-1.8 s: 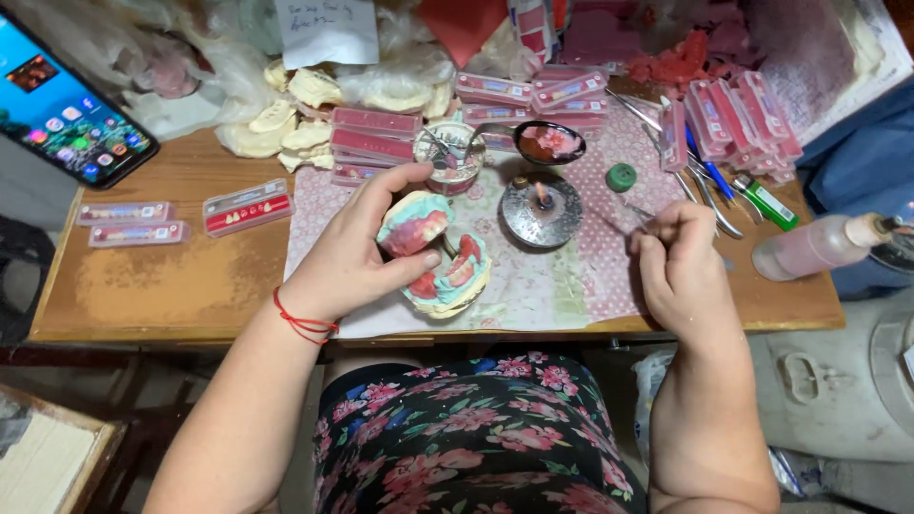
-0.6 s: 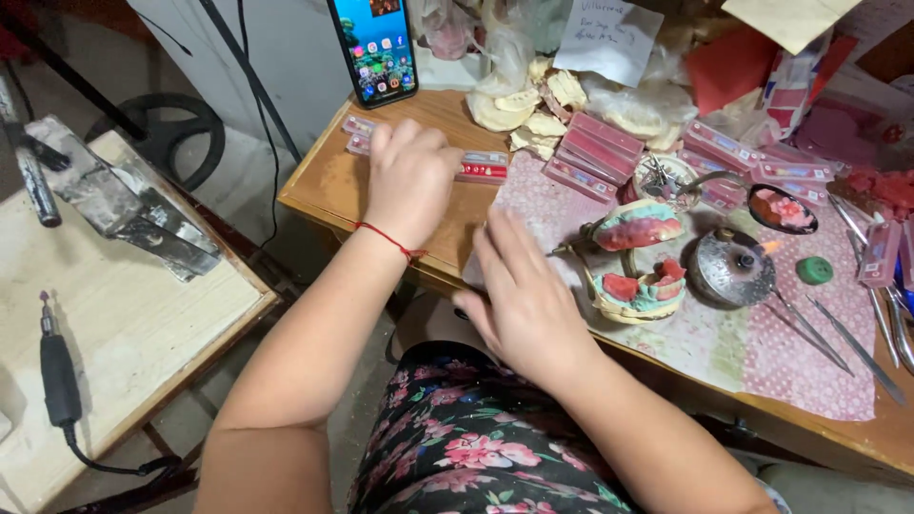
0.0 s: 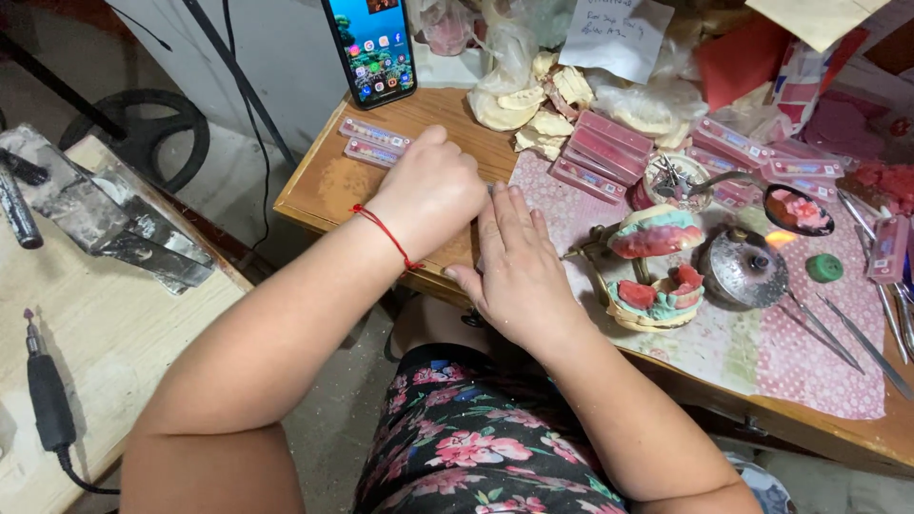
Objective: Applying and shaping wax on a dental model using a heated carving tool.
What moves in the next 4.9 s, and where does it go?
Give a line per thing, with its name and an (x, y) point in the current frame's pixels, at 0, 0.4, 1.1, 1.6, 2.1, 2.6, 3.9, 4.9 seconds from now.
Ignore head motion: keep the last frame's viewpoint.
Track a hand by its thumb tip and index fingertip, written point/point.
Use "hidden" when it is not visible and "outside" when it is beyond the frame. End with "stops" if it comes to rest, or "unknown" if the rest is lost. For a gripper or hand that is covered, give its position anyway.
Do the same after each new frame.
black rotary grinding handpiece: (47, 393) (47, 393) (47, 393) (47, 393) (29, 385) (295, 362) (328, 392) (335, 391)
small denture tooth: hidden hidden (371, 401) hidden hidden hidden (296, 401) (305, 408)
left hand: (475, 188)/(463, 201) (470, 192)/(461, 197) (359, 407)/(358, 400) (250, 425)/(257, 429) (90, 395)/(96, 392) (161, 436)/(168, 423) (295, 405)/(291, 404) (299, 407)/(302, 409)
right hand: (449, 273)/(483, 200) (448, 273)/(485, 198) (379, 395)/(380, 393) (300, 425)/(308, 428) (296, 402)/(278, 383) (269, 339)/(269, 362) (300, 427)/(332, 397) (307, 413)/(353, 396)

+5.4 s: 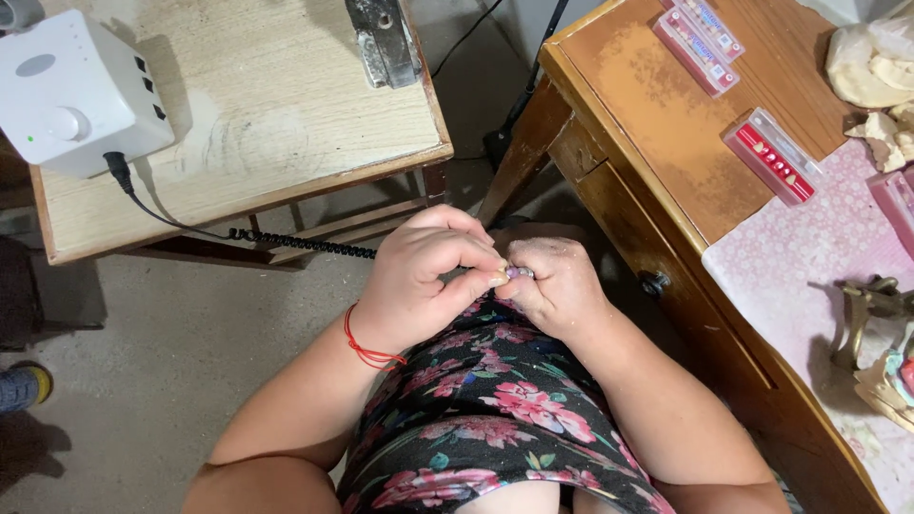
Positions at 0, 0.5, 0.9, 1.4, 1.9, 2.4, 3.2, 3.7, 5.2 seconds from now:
black rotary grinding handpiece: (524, 273) (526, 270) (528, 269) (528, 269) (527, 271) (528, 269) (559, 259) (532, 277) (501, 262)
left hand: (498, 268)/(496, 269) (498, 267)/(498, 273) (496, 265)/(495, 273) (501, 270)/(501, 278) (501, 268)/(498, 279) (500, 271)/(497, 279) (487, 255)/(492, 257) (488, 275)/(488, 269) (469, 283)/(473, 278)
right hand: (490, 272)/(517, 283) (494, 279)/(520, 279) (493, 278)/(522, 276) (492, 275)/(518, 283) (494, 275)/(518, 285) (492, 278)/(517, 281) (504, 260)/(505, 264) (492, 278)/(494, 280) (471, 191)/(471, 183)

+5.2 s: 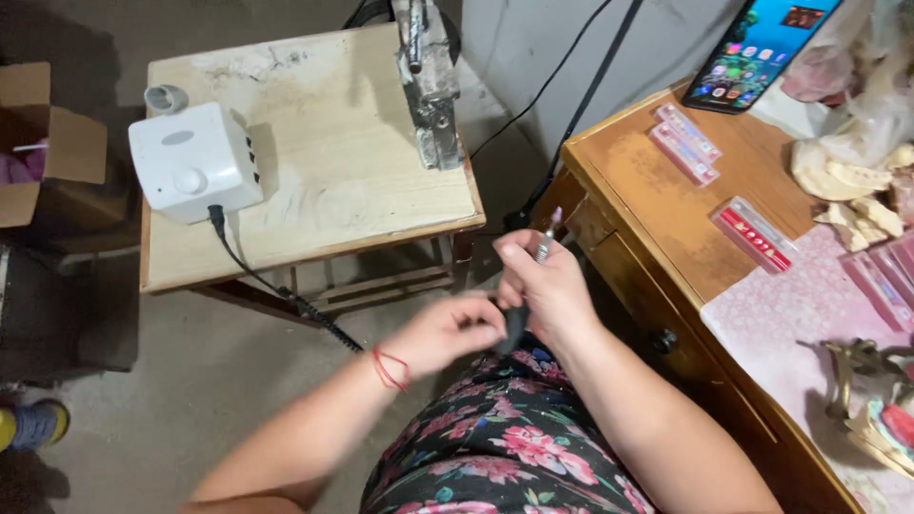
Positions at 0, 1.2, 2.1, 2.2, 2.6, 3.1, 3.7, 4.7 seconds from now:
dental model on hinged articulator: (875, 403) (875, 403) (875, 403) (875, 403) (869, 419) (870, 423) (886, 470) (888, 481)
left hand: (495, 326)/(497, 323) (546, 213)/(538, 213) (840, 315)/(888, 307) (896, 376)/outside outside outside outside outside
right hand: (501, 250)/(500, 244) outside outside outside outside outside outside outside

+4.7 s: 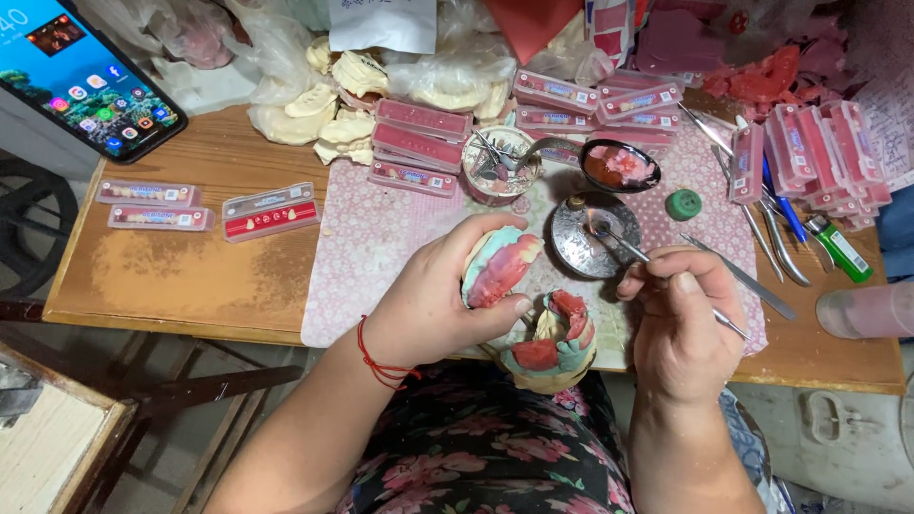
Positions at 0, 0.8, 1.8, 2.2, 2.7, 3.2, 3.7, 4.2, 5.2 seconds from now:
metal wax carving tool: (668, 276) (668, 278) (668, 277) (667, 278) (667, 279) (641, 324) (579, 321) (576, 321) (583, 334)
right hand: (679, 277)/(657, 272) (679, 277)/(656, 273) (677, 279)/(656, 273) (676, 278)/(656, 272) (672, 278)/(654, 270) (654, 341)/(621, 317) (604, 353)/(571, 328) (604, 352)/(570, 328) (607, 363)/(575, 330)

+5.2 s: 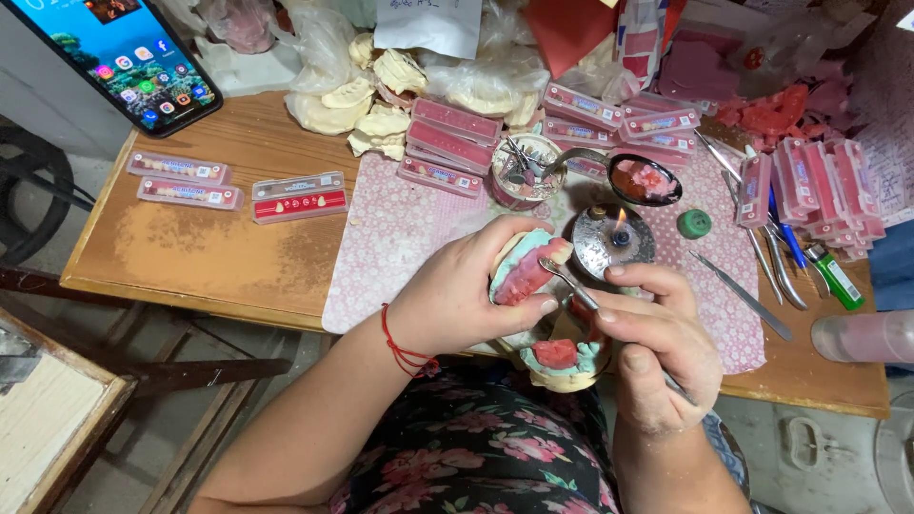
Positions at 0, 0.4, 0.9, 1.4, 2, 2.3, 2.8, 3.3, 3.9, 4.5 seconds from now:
dental model on hinged articulator: (543, 308) (541, 308) (540, 309) (539, 308) (538, 309) (545, 310) (555, 317) (536, 304) (517, 294) (513, 284)
metal wax carving tool: (611, 324) (614, 325) (645, 344) (634, 339) (619, 332) (672, 262) (716, 260) (687, 277) (652, 274) (700, 296)
left hand: (548, 304)/(542, 227) (544, 304)/(540, 225) (540, 304)/(539, 225) (542, 304)/(538, 225) (537, 306)/(538, 224) (537, 307)/(538, 230) (534, 303)/(554, 225) (512, 298)/(562, 220) (491, 287)/(551, 228) (326, 201)/(312, 215)
right hand: (633, 352)/(600, 321) (621, 347)/(590, 312) (614, 336)/(589, 310) (628, 358)/(602, 332) (617, 351)/(589, 322) (705, 284)/(685, 255) (719, 243)/(716, 229) (713, 325)/(715, 255) (683, 291)/(688, 276) (711, 288)/(694, 290)

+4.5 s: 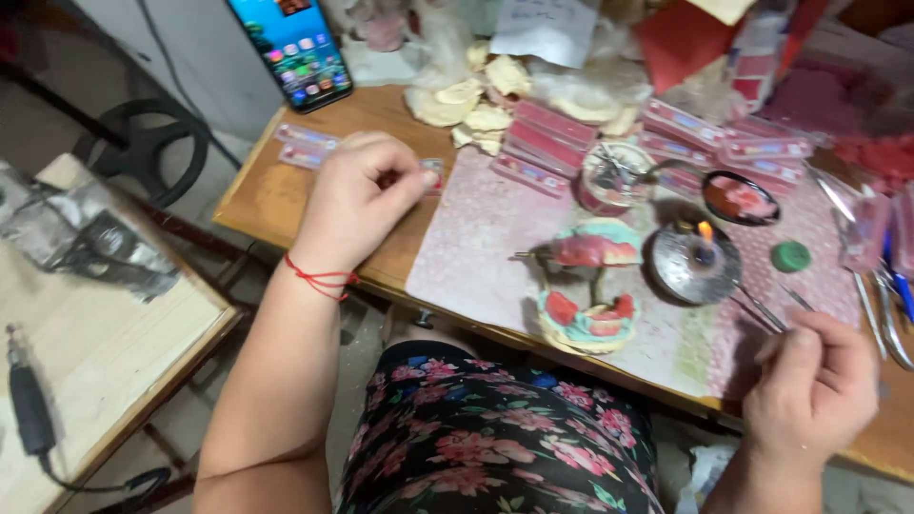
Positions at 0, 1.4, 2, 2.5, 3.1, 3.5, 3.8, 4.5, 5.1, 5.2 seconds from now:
dental model on hinged articulator: (588, 284) (588, 284) (588, 284) (595, 284) (590, 295) (602, 300) (601, 302) (595, 302) (589, 293) (589, 293)
small denture tooth: hidden (605, 357) hidden hidden hidden (608, 316) (606, 313) hidden hidden hidden
left hand: (439, 180)/(425, 190) (599, 360)/(617, 352) (587, 288)/(583, 285) (597, 294)/(637, 218) (578, 292)/(642, 238) (609, 312)/(649, 253) (612, 315)/(650, 253) (603, 314)/(640, 254) (575, 293)/(634, 239) (572, 294)/(628, 235)
right hand: (808, 327)/(788, 326) (606, 379)/(619, 354) (737, 311)/(725, 312) (707, 308)/(703, 311) (651, 326)/(654, 318) (598, 310)/(596, 325) (603, 329)/(590, 326) (603, 321)/(589, 307) (622, 304)/(655, 255) (622, 298)/(645, 247)

